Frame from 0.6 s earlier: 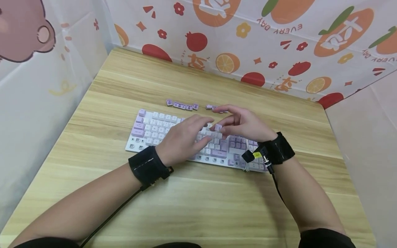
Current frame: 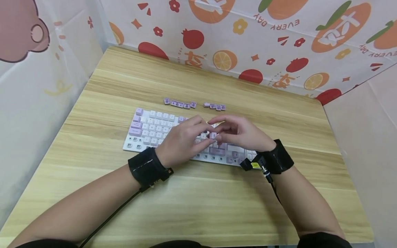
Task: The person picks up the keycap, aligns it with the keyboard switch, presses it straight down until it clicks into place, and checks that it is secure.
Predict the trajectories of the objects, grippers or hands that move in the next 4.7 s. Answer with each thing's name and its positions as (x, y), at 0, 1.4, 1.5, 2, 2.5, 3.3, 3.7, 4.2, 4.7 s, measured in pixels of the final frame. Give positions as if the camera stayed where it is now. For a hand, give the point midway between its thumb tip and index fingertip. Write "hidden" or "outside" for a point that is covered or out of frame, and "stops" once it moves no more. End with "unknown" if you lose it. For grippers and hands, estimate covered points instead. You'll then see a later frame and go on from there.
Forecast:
purple arrow keycap: (213, 136) (230, 148) (232, 153) (233, 159) stops
left hand: (204, 136) (202, 146) (200, 147) (200, 149) stops
right hand: (203, 131) (222, 153) (227, 157) (228, 162) (222, 161) stops

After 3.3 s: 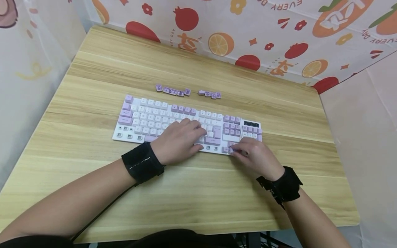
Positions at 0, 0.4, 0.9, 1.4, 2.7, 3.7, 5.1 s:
purple modifier keycap: (201, 92) (201, 92) (201, 92) (201, 92) (201, 92) (201, 92) (204, 106)
left hand: (194, 142) (193, 142) (193, 142) (193, 143) (193, 143) (191, 144) (185, 114)
right hand: (220, 153) (221, 153) (220, 154) (220, 154) (225, 148) (199, 94) (192, 107)

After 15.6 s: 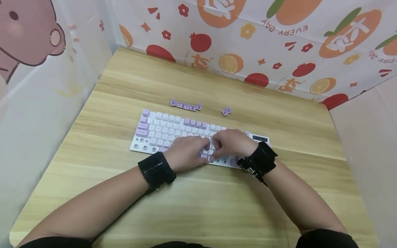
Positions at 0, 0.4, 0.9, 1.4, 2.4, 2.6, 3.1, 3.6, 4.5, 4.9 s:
purple modifier keycap: (225, 112) (225, 112) (225, 112) (224, 121) (221, 139) (221, 144) (217, 142) (216, 145) (220, 154) (223, 152)
left hand: (197, 157) (197, 159) (197, 159) (196, 160) (200, 155) (204, 150) (208, 144) (207, 145) (210, 157) (209, 151)
right hand: (204, 156) (212, 125) (211, 115) (206, 113) (210, 139) (212, 140) (209, 138) (214, 142) (209, 157) (212, 153)

